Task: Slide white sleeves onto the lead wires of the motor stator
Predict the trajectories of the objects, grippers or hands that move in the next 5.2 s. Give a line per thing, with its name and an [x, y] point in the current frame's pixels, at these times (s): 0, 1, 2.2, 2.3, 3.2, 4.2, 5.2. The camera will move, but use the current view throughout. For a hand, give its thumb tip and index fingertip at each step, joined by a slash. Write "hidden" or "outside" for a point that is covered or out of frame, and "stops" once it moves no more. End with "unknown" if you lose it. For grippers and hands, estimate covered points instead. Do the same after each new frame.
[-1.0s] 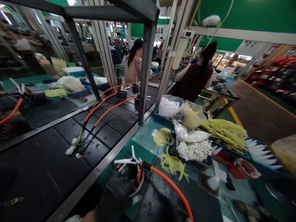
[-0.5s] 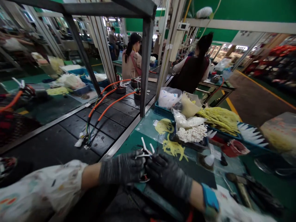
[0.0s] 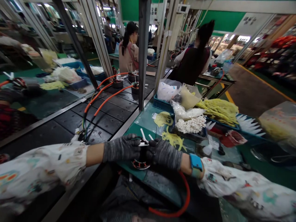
left hand: [136, 151]/[140, 154] [154, 145]/[153, 139] [158, 147]/[159, 139] [159, 151]/[161, 143] [156, 160]/[163, 153] [151, 119]/[148, 119] [152, 118]/[153, 115]
right hand: [144, 156]/[149, 156] [170, 148]/[168, 140] [160, 173]/[159, 171] [165, 171]/[166, 171] [167, 160]/[170, 159] [162, 147]/[157, 143] [160, 146]/[156, 144]

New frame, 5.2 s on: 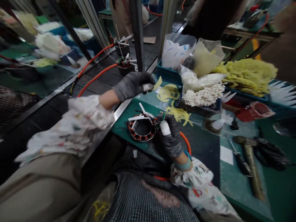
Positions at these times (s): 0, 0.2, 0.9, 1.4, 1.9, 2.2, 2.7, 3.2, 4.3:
motor stator with orange cable and white-sleeved leads: [142, 128] [143, 129] [142, 129] [139, 129] [145, 138] [146, 139] [151, 143] [153, 141] [160, 138]
curved yellow insulation piece: [158, 83] [147, 129] hidden hidden hidden hidden hidden hidden hidden
left hand: [153, 89]/[154, 86] [140, 129]/[146, 127] [137, 146]/[143, 145] [139, 138]/[148, 117] [142, 150]/[149, 127] [141, 147]/[147, 126] [144, 152]/[153, 131] [147, 151]/[153, 130] [155, 145]/[166, 125]
right hand: [161, 120]/[157, 118] [167, 118]/[161, 115] [141, 135]/[137, 127] [140, 136]/[136, 131] [145, 153]/[137, 146] [151, 160]/[142, 157] [153, 147]/[154, 130] [153, 147]/[156, 131] [163, 148]/[159, 141]

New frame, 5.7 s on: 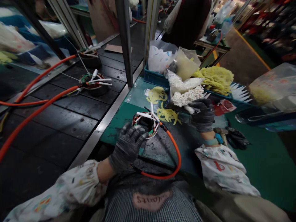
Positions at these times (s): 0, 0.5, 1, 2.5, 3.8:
thin white cable tie: hidden hidden [159, 146] hidden [152, 135]
left hand: [139, 139]/[148, 134] [149, 138]/[148, 135] [151, 138]/[150, 134] [153, 137]/[153, 134] [142, 131]/[149, 132]

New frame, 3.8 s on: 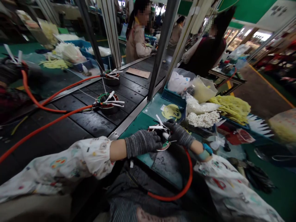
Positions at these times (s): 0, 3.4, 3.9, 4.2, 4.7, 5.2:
left hand: [154, 142]/[161, 145] [157, 153]/[157, 145] [157, 152]/[159, 147] [158, 151]/[160, 146] stops

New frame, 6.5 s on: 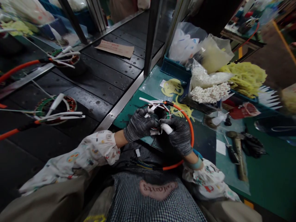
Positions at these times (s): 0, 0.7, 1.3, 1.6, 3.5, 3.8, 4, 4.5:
motor stator with orange cable and white-sleeved leads: [159, 117] [159, 116] [158, 116] [154, 117] [165, 134] [172, 129] [175, 128] [174, 126]
thin white cable tie: [160, 131] [160, 125] [156, 135] [152, 130] [164, 153] [170, 152] [173, 151] [176, 148]
small white glue bottle: [216, 120] [216, 120] [216, 120] [216, 120] hidden [183, 143] [184, 144] [189, 134]
left hand: [160, 130]/[158, 124] [158, 130]/[158, 124] [155, 127]/[156, 126] [139, 118]/[142, 110] [161, 134]/[170, 121] [176, 126]/[181, 117] [184, 121]/[183, 114] [188, 114]/[183, 111]
right hand: [163, 123]/[161, 121] [161, 135]/[156, 134] [179, 105]/[175, 105] [223, 127]/[222, 126] unknown

